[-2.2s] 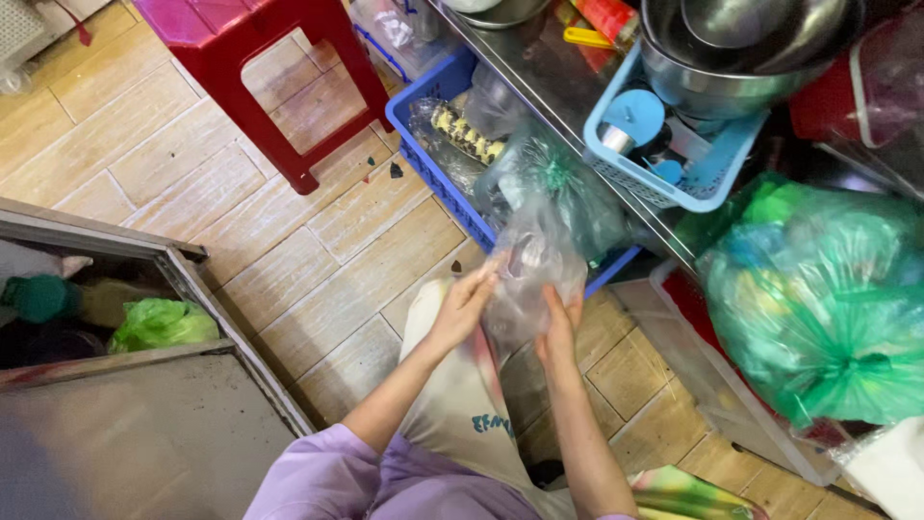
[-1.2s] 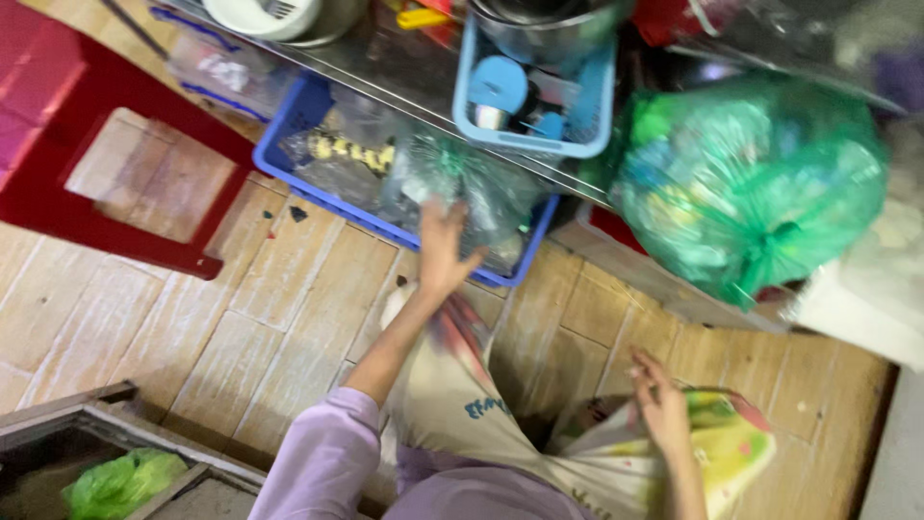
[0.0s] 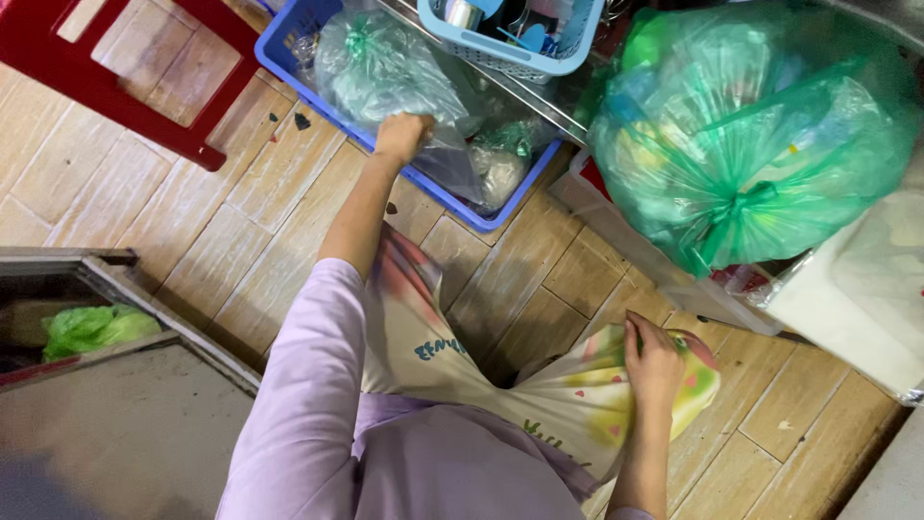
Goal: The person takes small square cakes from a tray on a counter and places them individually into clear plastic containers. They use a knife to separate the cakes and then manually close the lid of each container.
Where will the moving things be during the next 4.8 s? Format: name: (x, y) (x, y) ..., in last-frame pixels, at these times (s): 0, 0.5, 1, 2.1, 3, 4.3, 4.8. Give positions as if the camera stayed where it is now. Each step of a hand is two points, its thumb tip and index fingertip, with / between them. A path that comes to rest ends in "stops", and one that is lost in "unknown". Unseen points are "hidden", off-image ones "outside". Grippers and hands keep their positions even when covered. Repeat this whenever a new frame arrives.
knotted pale green plastic bag: (387, 79) (367, 78) stops
left hand: (422, 132)/(429, 128) (468, 226)/(486, 184) (460, 330)/(536, 298) unknown
right hand: (629, 324)/(632, 315) (633, 333)/(625, 312) (384, 410)/(373, 304) unknown

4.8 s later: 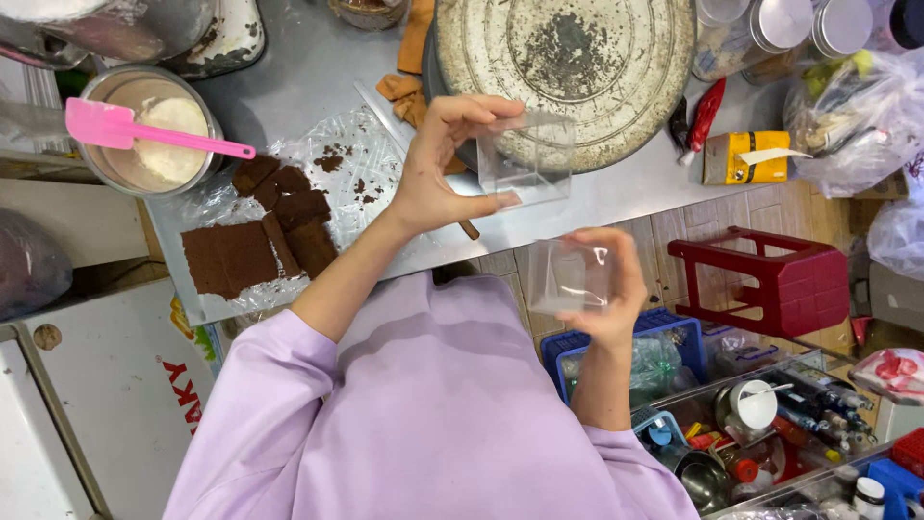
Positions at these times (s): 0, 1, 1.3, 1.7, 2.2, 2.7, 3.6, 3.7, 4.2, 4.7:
clear plastic cube container: (525, 156) (346, 248) (345, 283) (353, 269) (423, 229) (369, 210) (344, 204) (346, 200) (357, 199) (339, 207)
clear square plastic lid: (569, 276) (532, 201) stops
chocolate cake piece: (313, 248) (313, 248) (313, 248) (313, 248) (288, 235) (346, 223) stops
left hand: (513, 204)/(489, 122) (381, 285)/(297, 217) (366, 307)/(303, 270) (332, 283)/(274, 273) (285, 250)/(261, 241) (395, 281)/(377, 261) (340, 207)/(317, 201) (344, 205)/(320, 193) (355, 205)/(336, 197) (346, 208)/(319, 199)
right hand: (555, 315)/(609, 227) (431, 246)/(392, 249) (397, 274)/(389, 262) (381, 281)/(356, 237) (429, 247)/(422, 207) (379, 229)/(366, 182) (347, 206)/(348, 161) (352, 199)/(356, 169) (358, 200)/(355, 180) (354, 221)/(326, 189)

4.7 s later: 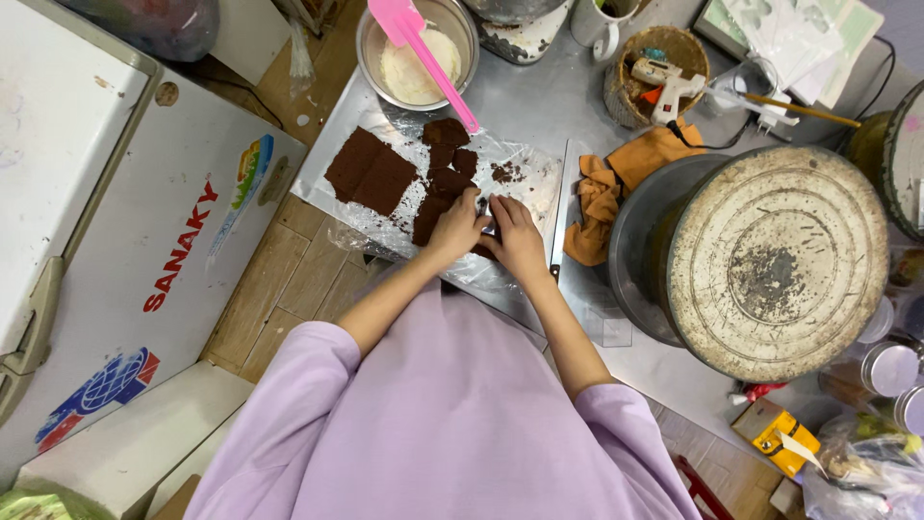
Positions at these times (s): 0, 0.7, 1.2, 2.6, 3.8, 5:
clear plastic cube container: (488, 214) (486, 225) (529, 223) (528, 295) (536, 297) (519, 331)
chocolate cake piece: (487, 231) (483, 235) (528, 221) (525, 300) (529, 298) (521, 336)
left hand: (489, 218)/(476, 194) (467, 285)/(485, 254) (489, 299)/(490, 239) (509, 315)/(539, 313) (511, 332)/(538, 295) (489, 392)/(515, 351)
right hand: (490, 233)/(498, 197) (482, 237)/(494, 200) (560, 218)/(533, 204) (588, 301)/(515, 237) (514, 333)/(539, 240) (509, 379)/(523, 279)

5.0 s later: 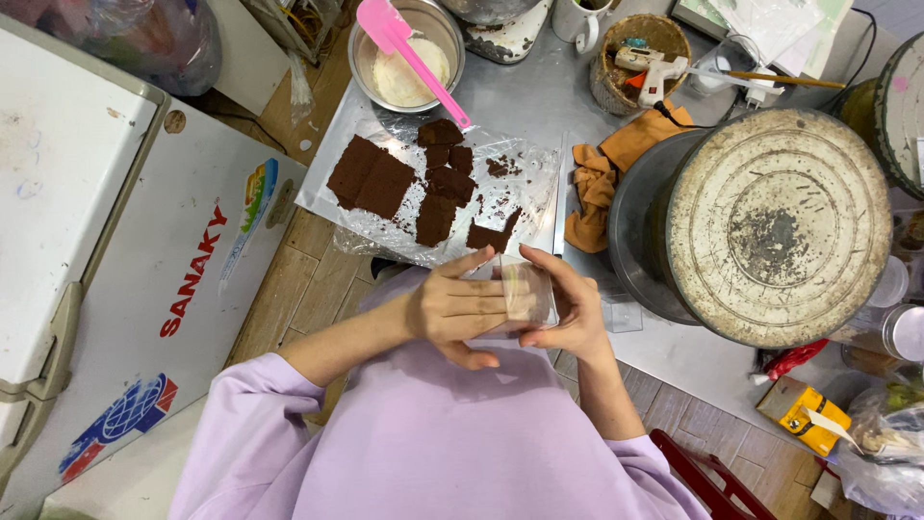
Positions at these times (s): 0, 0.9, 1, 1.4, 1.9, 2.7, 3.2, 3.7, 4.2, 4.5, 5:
clear plastic cube container: (525, 293) (568, 199) (571, 195) (575, 225) (571, 244) (572, 255) (590, 274) (590, 264) stops
long knife with wooden handle: (560, 214) (560, 214) (560, 214) (560, 214) (560, 214) (560, 214) (560, 214) (563, 216) (502, 195) stops
chocolate cake piece: (528, 299) (563, 214) (572, 211) (575, 235) (569, 249) (572, 258) (590, 275) (592, 265) stops
chocolate cake piece: (449, 185) (449, 185) (449, 185) (449, 185) (457, 188) (493, 185) (491, 178) (482, 181) (487, 177) stops
left hand: (501, 358)/(524, 316) (474, 219)/(478, 199) (471, 226)/(469, 206) (483, 255)/(489, 238) (458, 198)/(459, 175) (501, 194)/(488, 164) (493, 198)/(480, 157) (482, 185)/(470, 166) (490, 182)/(475, 156) (488, 178)/(475, 158) (487, 171)/(473, 150)
right hand: (521, 346)/(526, 249) (549, 235)/(575, 177) (562, 228)/(586, 178) (570, 246)/(588, 208) (561, 258)/(578, 223) (554, 269)/(571, 237) (567, 278)/(604, 271) (541, 287)/(562, 268) (519, 284)/(525, 257) (512, 289)/(517, 260) (517, 294)/(520, 262)

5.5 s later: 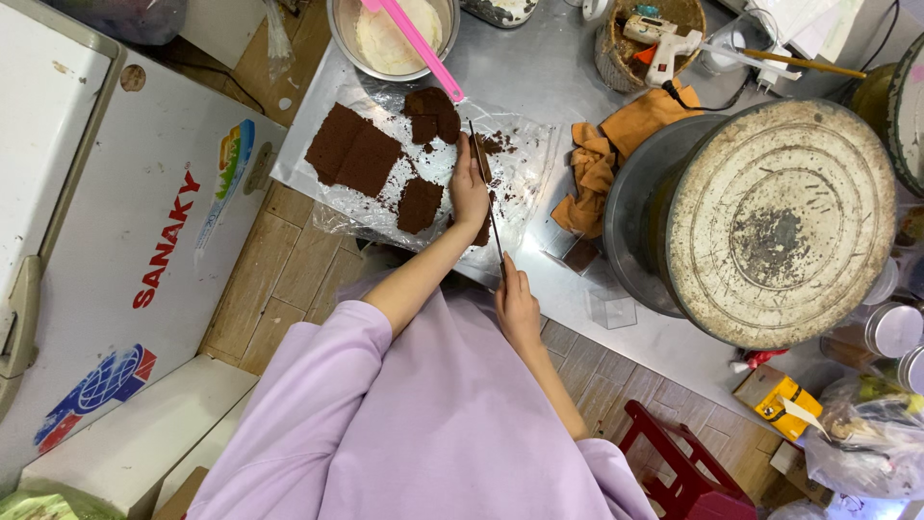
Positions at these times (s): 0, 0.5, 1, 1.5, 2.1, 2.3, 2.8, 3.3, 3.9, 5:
long knife with wooden handle: (489, 207) (491, 194) (487, 180) (489, 192) (500, 226) (507, 242) (550, 251) (547, 244) (497, 288) (522, 284)
chocolate cake piece: (479, 157) (481, 158) (482, 157) (482, 154) (479, 156) (474, 161) (466, 147) (477, 132) (477, 132) (484, 172)
left hand: (474, 162)/(463, 133) (474, 161)/(464, 132) (474, 159)/(465, 132) (473, 157)/(464, 130) (473, 156)/(465, 131) (466, 161)/(459, 138) (474, 161)/(454, 118) (442, 232)/(429, 163) (421, 245)/(446, 182) (478, 181)/(485, 150)
right hand: (503, 287)/(508, 252) (508, 276)/(513, 243) (502, 259)/(507, 227) (508, 274)/(512, 244) (519, 311)/(525, 278) (531, 330)/(535, 300) (552, 322)/(562, 298) (540, 303)/(551, 284) (532, 335)/(536, 316) (542, 343)/(549, 328)

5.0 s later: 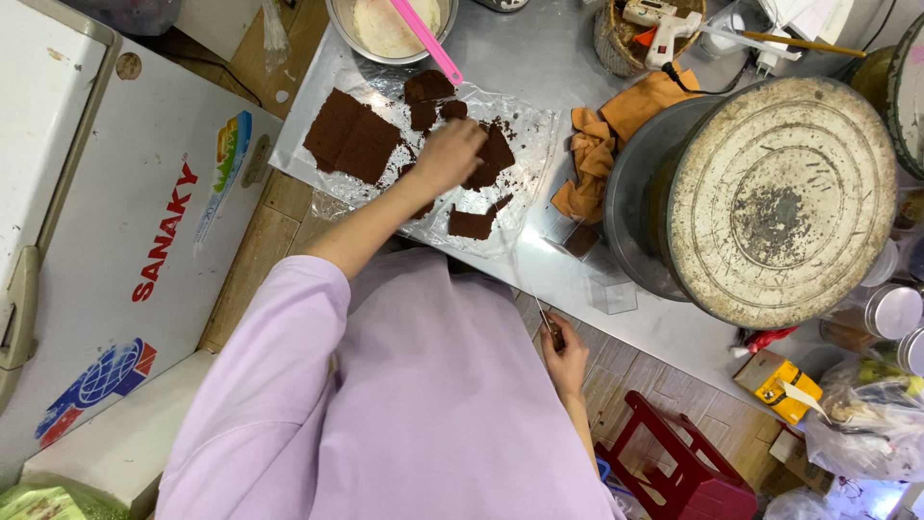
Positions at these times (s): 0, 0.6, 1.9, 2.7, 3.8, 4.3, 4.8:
long knife with wooden handle: (523, 267) (526, 277) (428, 233) (419, 235) (429, 241) (535, 255) (528, 179)
chocolate cake piece: (414, 192) (414, 192) (412, 190) (413, 187) (400, 190) (389, 195) (390, 197)
left hand: (477, 166)/(484, 134) (481, 161)/(493, 121) (417, 190)/(400, 158) (416, 188)/(402, 158) (407, 193)/(387, 162) (389, 217)/(382, 181) (358, 175)/(327, 130)
right hand: (543, 328)/(550, 312) (547, 330)/(553, 316) (443, 311)/(451, 288) (423, 315)/(431, 295) (441, 312)/(439, 295) (512, 328)/(528, 310) (504, 255)/(522, 232)

